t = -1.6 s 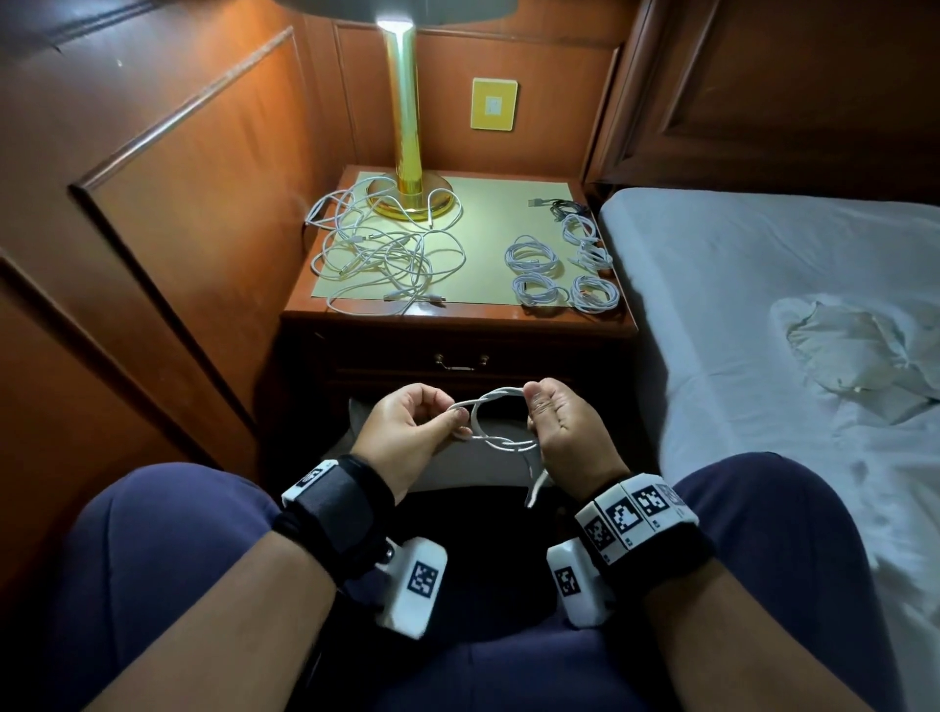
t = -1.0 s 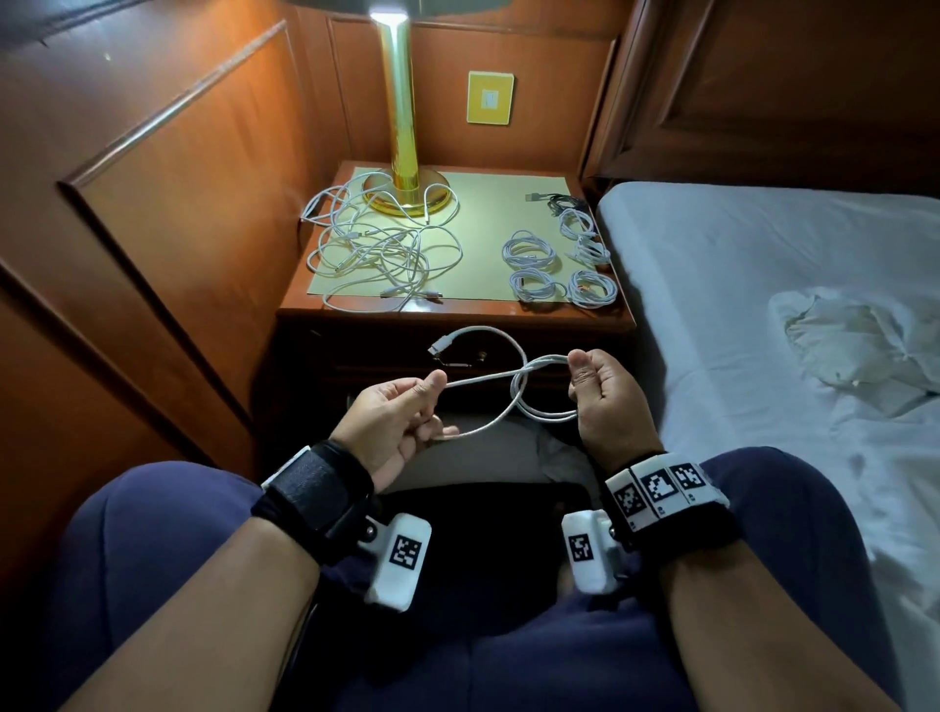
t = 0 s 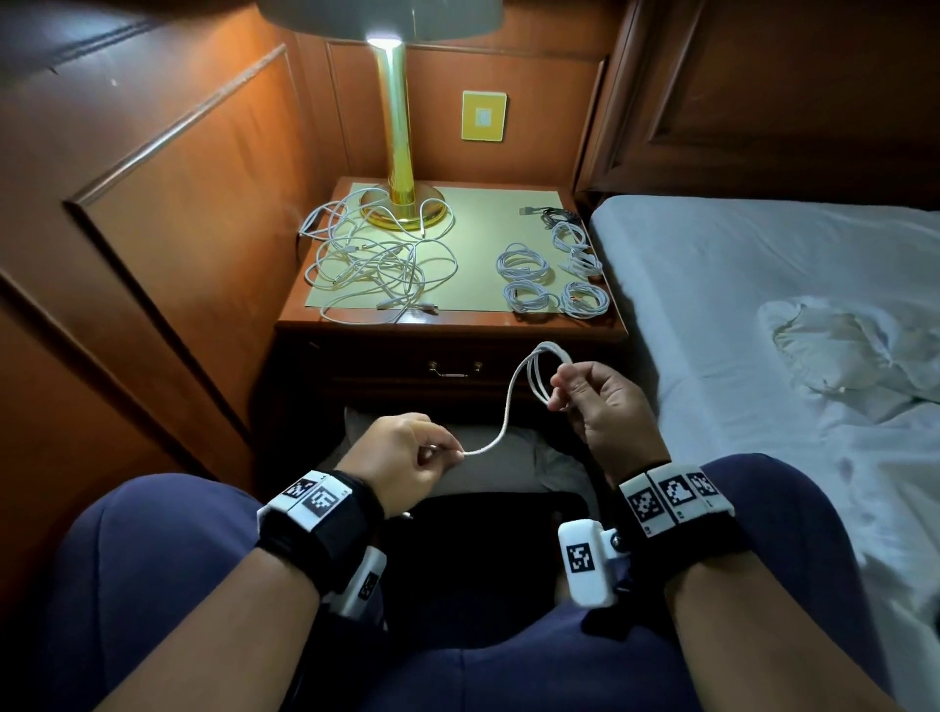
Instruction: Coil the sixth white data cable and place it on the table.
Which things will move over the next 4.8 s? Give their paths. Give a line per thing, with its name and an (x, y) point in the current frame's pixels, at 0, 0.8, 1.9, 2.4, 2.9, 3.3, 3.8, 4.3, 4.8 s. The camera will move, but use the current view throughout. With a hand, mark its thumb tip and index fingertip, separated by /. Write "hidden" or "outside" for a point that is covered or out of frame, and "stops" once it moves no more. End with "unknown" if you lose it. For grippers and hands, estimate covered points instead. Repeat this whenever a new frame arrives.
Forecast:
white data cable: (538, 379) (488, 462) (484, 430) (490, 413) (505, 407) (500, 399) (482, 410) (478, 414) (482, 406)
left hand: (458, 454)/(461, 455) (452, 421)/(461, 417) (462, 427)/(465, 446) (465, 409)/(456, 411) (457, 396)/(465, 409) (465, 417)/(475, 412) (468, 405)/(465, 398) (463, 411)/(463, 396) (465, 421)/(457, 391)
right hand: (564, 368)/(554, 384) (485, 424)/(500, 461) (489, 397)/(507, 428) (500, 389)/(520, 419) (516, 375)/(535, 404) (534, 362)/(521, 407) (509, 380)/(506, 420) (505, 391)/(501, 417) (509, 383)/(503, 405)

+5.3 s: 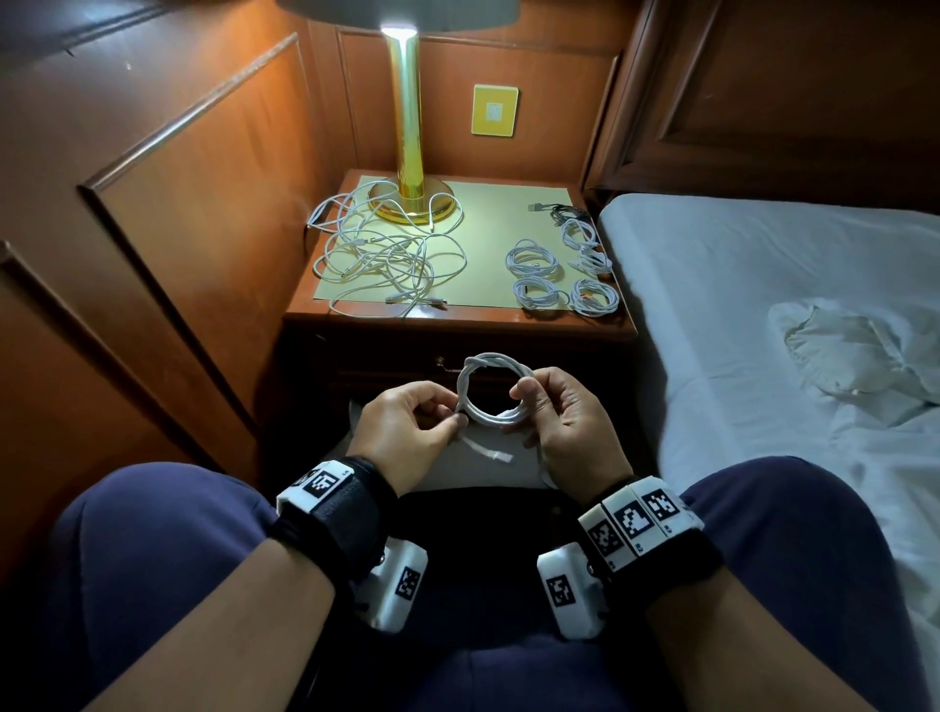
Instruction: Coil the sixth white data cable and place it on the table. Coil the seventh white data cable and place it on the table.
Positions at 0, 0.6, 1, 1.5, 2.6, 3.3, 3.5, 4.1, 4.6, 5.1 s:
white data cable: (495, 391) (484, 399) (481, 398) (480, 403) (504, 299) (531, 213) (526, 212) (527, 228) stops
left hand: (464, 419)/(464, 409) (468, 412)/(473, 386) (465, 397)/(484, 376) (484, 432)/(487, 396) (463, 289)/(469, 292) (473, 207)/(477, 211) (478, 203)/(480, 208) (464, 205)/(465, 213) (421, 285)/(418, 294) (396, 300)/(384, 293)
right hand: (520, 378)/(513, 398) (513, 394)/(503, 420) (507, 396)/(495, 425) (506, 398)/(495, 428) (529, 299)/(527, 303) (546, 210)/(545, 224) (540, 213)/(537, 227) (548, 213)/(545, 214) (500, 264)/(500, 275) (439, 295)/(444, 296)

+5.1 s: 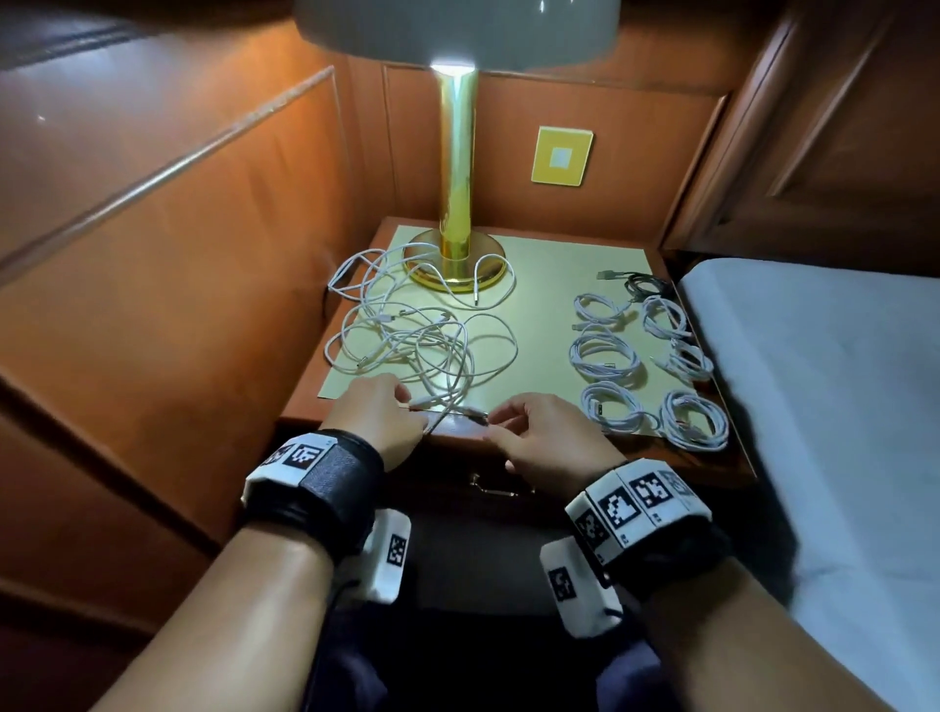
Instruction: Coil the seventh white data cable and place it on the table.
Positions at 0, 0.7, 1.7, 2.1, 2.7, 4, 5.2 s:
off-white data cable: (433, 379) (432, 389) (423, 339) (434, 353) (436, 361) (470, 345) (481, 331)
left hand: (422, 415)/(407, 401) (387, 427)/(374, 417) (317, 372)/(324, 337) (348, 324)/(366, 308) (387, 357)/(417, 326) (426, 379)/(434, 373) (436, 331)/(434, 306)
right hand: (481, 424)/(487, 419) (468, 425)/(454, 398) (519, 332)/(531, 374) (490, 384)/(496, 382) (468, 360)/(474, 370) (529, 295)/(509, 292) (545, 282)/(529, 279)

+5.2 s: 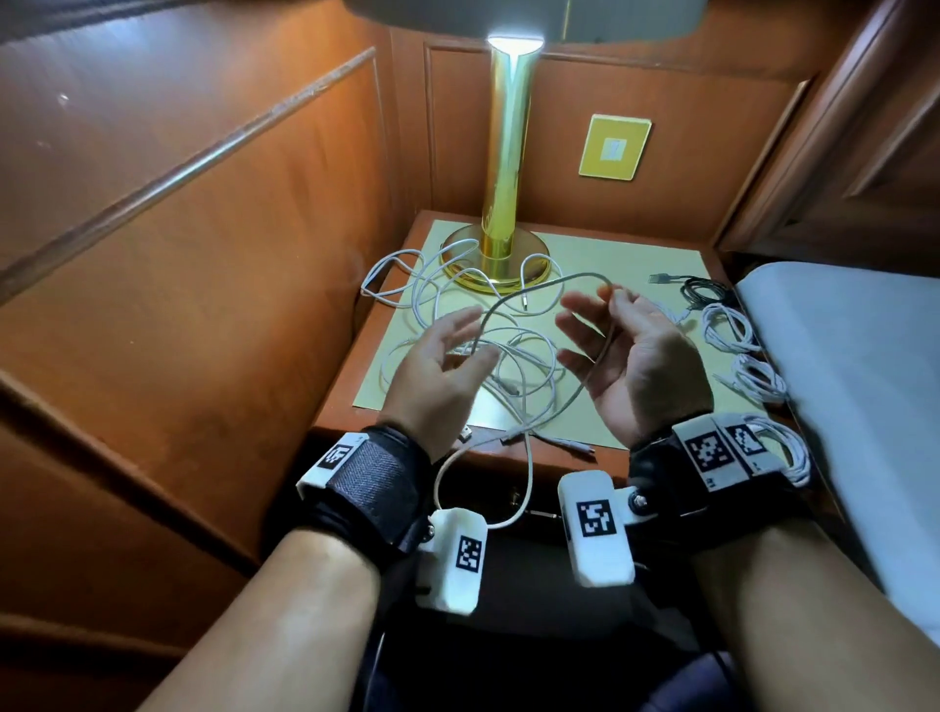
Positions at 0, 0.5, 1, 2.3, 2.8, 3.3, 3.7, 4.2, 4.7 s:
off-white data cable: (540, 345) (489, 339) (496, 356) (764, 679) outside outside outside outside outside
left hand: (492, 344)/(486, 315) (408, 339)/(422, 366) (425, 353)/(436, 337) (494, 690)/(487, 706) outside outside outside outside outside
right hand: (615, 292)/(599, 289) (527, 393)/(537, 383) (493, 404)/(508, 392) outside outside outside outside outside outside

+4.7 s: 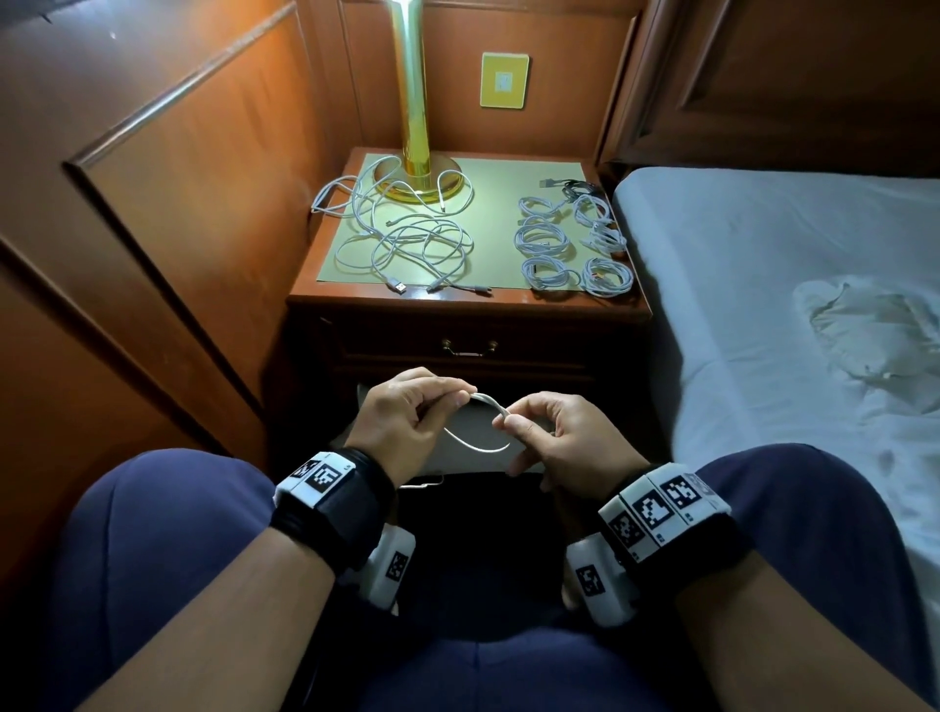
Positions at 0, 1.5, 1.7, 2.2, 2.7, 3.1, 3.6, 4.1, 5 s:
off-white data cable: (477, 420) (499, 404) (496, 404) (506, 418) (502, 428) (507, 421) (498, 418) (497, 411) (490, 415)
left hand: (460, 391)/(471, 388) (477, 397)/(483, 402) (460, 383)/(466, 387) (472, 387)/(483, 386) (478, 411)/(489, 418) (478, 392)/(499, 391) (466, 394)/(469, 400) (485, 390)/(458, 374) (482, 395)/(489, 402)
right hand: (502, 417)/(498, 425) (510, 409)/(507, 420) (515, 409)/(512, 424) (532, 393)/(533, 415) (519, 387)/(528, 420) (534, 370)/(542, 411) (531, 374)/(546, 415) (526, 375)/(534, 415) (518, 377)/(517, 413)

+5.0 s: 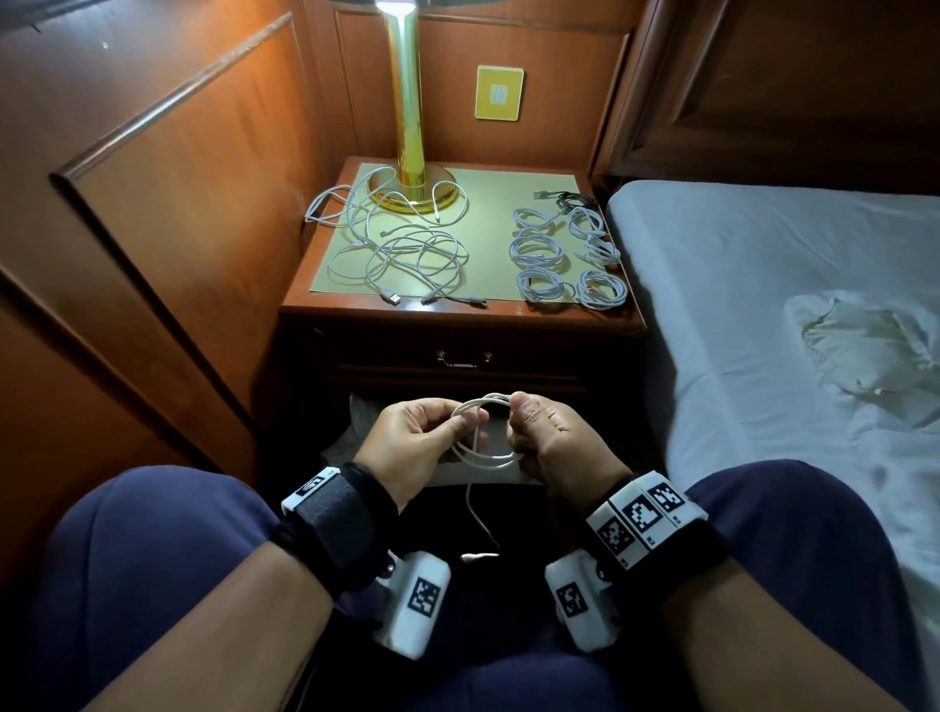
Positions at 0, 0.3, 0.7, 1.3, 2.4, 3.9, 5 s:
off-white data cable: (486, 432) (490, 431) (495, 433) (561, 370) (498, 422) (504, 428) (498, 419)
left hand: (478, 411)/(484, 418) (467, 439)/(490, 417) (496, 427)/(472, 416) (402, 382)/(438, 370) (457, 398)/(464, 400) (476, 403)/(498, 405) (460, 387)/(495, 404)
right hand: (514, 393)/(513, 429) (513, 392)/(513, 435) (518, 388)/(519, 429) (609, 347)/(603, 384) (513, 409)/(531, 447) (540, 377)/(542, 413) (528, 383)/(523, 417)

